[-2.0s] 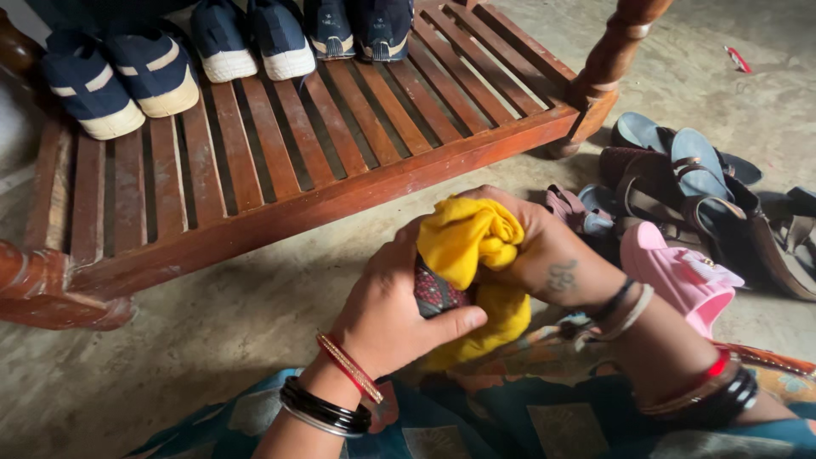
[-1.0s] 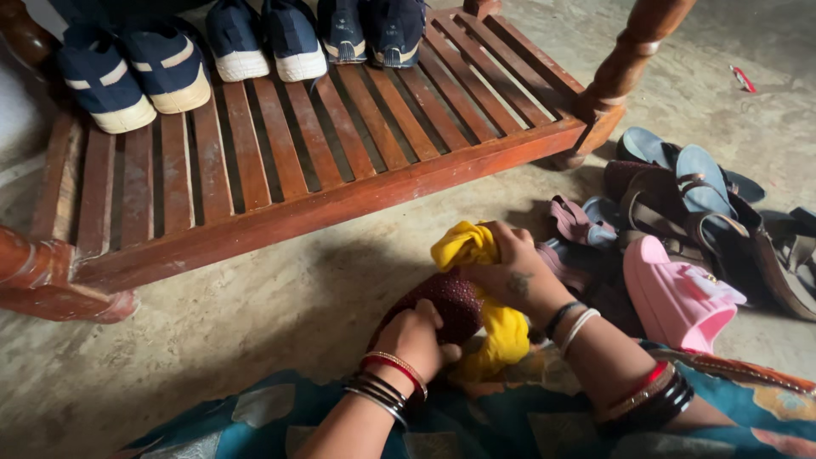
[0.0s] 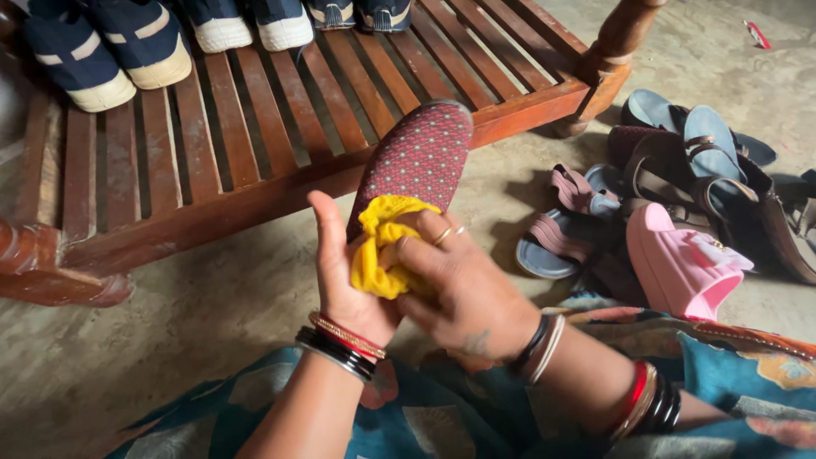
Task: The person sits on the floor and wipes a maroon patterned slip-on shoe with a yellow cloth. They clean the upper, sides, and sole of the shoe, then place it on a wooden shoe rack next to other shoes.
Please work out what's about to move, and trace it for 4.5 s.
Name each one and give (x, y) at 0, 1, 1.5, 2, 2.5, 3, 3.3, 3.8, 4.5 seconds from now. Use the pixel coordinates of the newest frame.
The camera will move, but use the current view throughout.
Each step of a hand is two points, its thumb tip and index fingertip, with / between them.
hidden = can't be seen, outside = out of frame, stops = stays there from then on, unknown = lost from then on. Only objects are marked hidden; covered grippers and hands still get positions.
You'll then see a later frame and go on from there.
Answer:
maroon patterned slip-on shoe: (411, 179) (447, 174) (448, 204) (434, 214) (418, 182) (461, 210) (423, 176) (437, 176) (428, 209)
yellow cloth: (389, 245) (436, 187) (496, 119) (434, 170) (386, 233) (501, 128) (386, 226) (428, 192) (450, 153)
left hand: (307, 186)/(419, 182) (341, 194)/(436, 186) (352, 208)/(462, 178) (348, 206)/(442, 190) (306, 192)/(401, 193) (384, 213)/(474, 183) (307, 198)/(389, 193) (340, 212)/(423, 203) (366, 197)/(447, 162)
right hand: (405, 303)/(388, 260) (414, 246)/(404, 179) (495, 180)/(501, 125) (451, 210)/(449, 148) (399, 323)/(365, 252) (497, 191)/(483, 127) (409, 308)/(378, 240) (413, 271)/(397, 196) (452, 228)/(443, 151)

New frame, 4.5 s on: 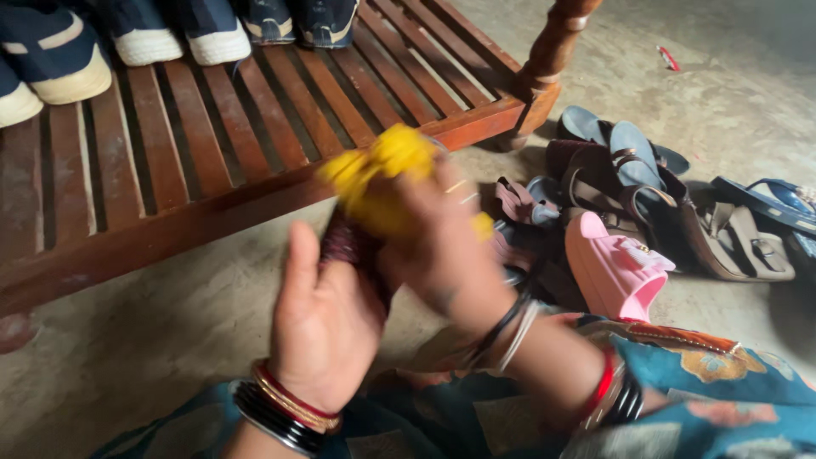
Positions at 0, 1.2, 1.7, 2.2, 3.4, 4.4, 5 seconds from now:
maroon patterned slip-on shoe: (361, 236) (413, 236) (384, 192) (370, 202) (323, 262) (312, 292) (375, 232)
yellow cloth: (385, 179) (477, 136) (344, 236) (329, 248) (327, 256) (349, 228) (328, 293)
left hand: (292, 228)/(381, 188) (338, 235)/(437, 226) (267, 225)/(365, 210) (254, 221)/(368, 215) (394, 285)/(386, 258) (350, 265)/(371, 244) (390, 274)/(368, 277)
right hand: (391, 252)/(377, 177) (463, 147)/(462, 103) (372, 296)/(344, 227) (331, 271)/(332, 220) (309, 341)/(314, 287) (356, 287)/(350, 236) (314, 388)/(260, 354)

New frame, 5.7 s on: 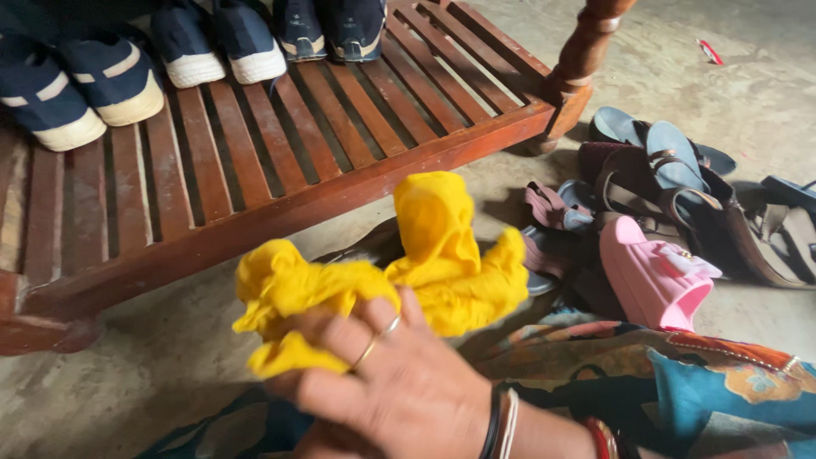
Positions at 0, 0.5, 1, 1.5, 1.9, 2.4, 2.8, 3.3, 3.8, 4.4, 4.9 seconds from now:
maroon patterned slip-on shoe: (370, 255) (340, 288) (346, 252) (368, 244) (418, 240) hidden hidden hidden hidden (519, 254) (470, 266)
yellow cloth: (383, 283) (371, 253) (382, 246) (478, 197) (542, 276) hidden hidden hidden hidden (594, 295) (521, 294)
left hand: (434, 302)/(424, 264) (407, 306)/(394, 271) (439, 285)/(432, 253) (326, 245)/(351, 269) (327, 257)/(380, 215) outside unknown
right hand: (331, 438)/(290, 390) (401, 312)/(371, 263) (418, 276)/(405, 226) (498, 192)/(482, 161) (471, 335)/(449, 278) unknown

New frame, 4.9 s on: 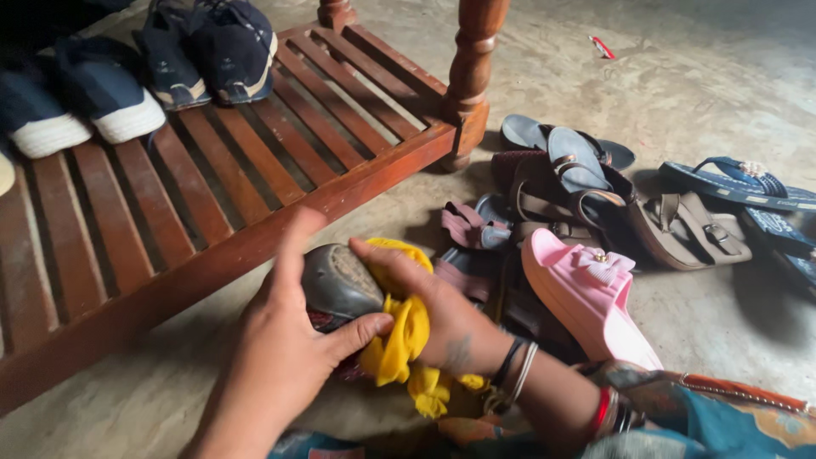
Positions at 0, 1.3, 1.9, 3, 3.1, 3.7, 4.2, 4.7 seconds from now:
maroon patterned slip-on shoe: (342, 300) (321, 353) (317, 336) (360, 322) (347, 321) (311, 307) (372, 335) (281, 302)
yellow cloth: (402, 319) (336, 299) (343, 278) (422, 278) (425, 283) (387, 286) (483, 254) (353, 369)
left hand: (382, 315)/(294, 219) (308, 365)/(288, 294) (343, 339)/(286, 273) (321, 330)/(398, 315) (298, 316)/(379, 301) (226, 292)/(329, 265) (272, 295)/(382, 270) (236, 300)/(322, 275)
right hand: (370, 341)/(360, 250) (346, 333)/(325, 298) (342, 326)/(339, 286) (391, 356)/(403, 252) (413, 313)/(403, 248) (388, 339)/(379, 301) (503, 212)/(499, 169) (358, 424)/(324, 355)

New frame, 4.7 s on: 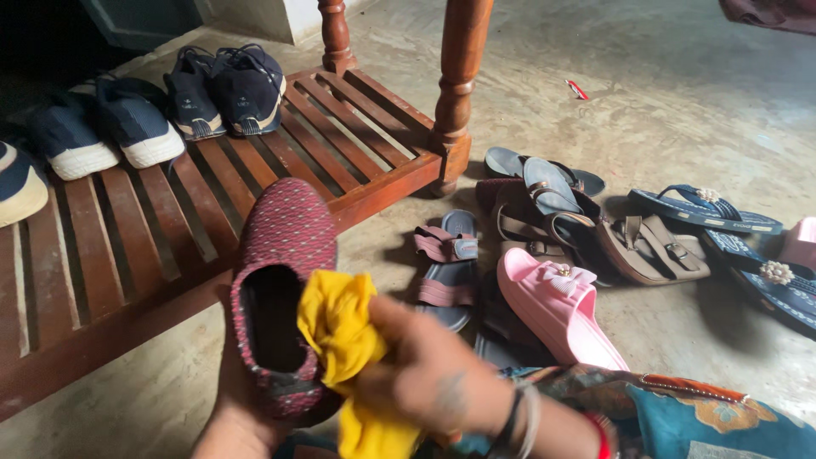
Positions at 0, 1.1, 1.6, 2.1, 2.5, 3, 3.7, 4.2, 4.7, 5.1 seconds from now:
maroon patterned slip-on shoe: (286, 296) (342, 318) (258, 288) (353, 307) (264, 279) (315, 268) (379, 265) (380, 285) (406, 340) (389, 329)
yellow cloth: (347, 344) (459, 198) (368, 282) (448, 182) (348, 323) (384, 301) (316, 320) (322, 312) (400, 265) (396, 249)
left hand: (247, 292)/(321, 274) (296, 285)/(360, 275) (235, 304)/(283, 277) (272, 282)/(382, 290) (190, 286)/(272, 259) (253, 267)/(331, 255) (375, 349)/(358, 292) (375, 347)/(364, 293) (385, 361)/(380, 304) (370, 355)/(367, 306)
right hand: (350, 389)/(322, 334) (493, 202)/(471, 185) (372, 339)/(350, 272) (440, 242)/(454, 173) (364, 388)/(332, 324) (380, 340)/(373, 270) (365, 383)/(330, 344) (377, 355)/(334, 310) (445, 270)/(425, 271) (435, 269)/(420, 231)

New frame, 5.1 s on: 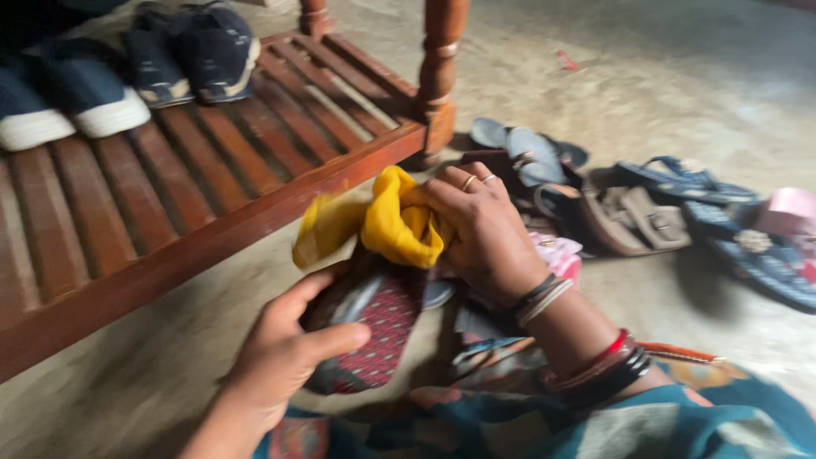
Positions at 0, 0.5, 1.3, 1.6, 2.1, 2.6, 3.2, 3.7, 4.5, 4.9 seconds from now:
maroon patterned slip-on shoe: (376, 306) (370, 314) (274, 215) (251, 235) (318, 253) (378, 258) (380, 266) (374, 243) (394, 281) (363, 286)
yellow cloth: (383, 223) (385, 235) (239, 316) (345, 271) (368, 247) (447, 181) (445, 170) (309, 308) (417, 173) (312, 254)
left hand: (356, 333)/(354, 283) (351, 324)/(347, 273) (270, 305)/(294, 268) (218, 295)/(263, 252) (262, 273)/(316, 262) (315, 274)/(378, 280) (340, 273)/(374, 272) (348, 303)/(343, 271) (381, 324)/(360, 268) (357, 304)/(330, 258)
right hand: (424, 245)/(408, 205) (416, 213)/(418, 183) (287, 367)/(255, 329) (382, 250)/(379, 214) (352, 311)/(352, 283) (438, 199)/(458, 168) (435, 191)/(461, 154) (381, 319)/(330, 288) (450, 210)/(443, 180) (355, 293)/(329, 265)

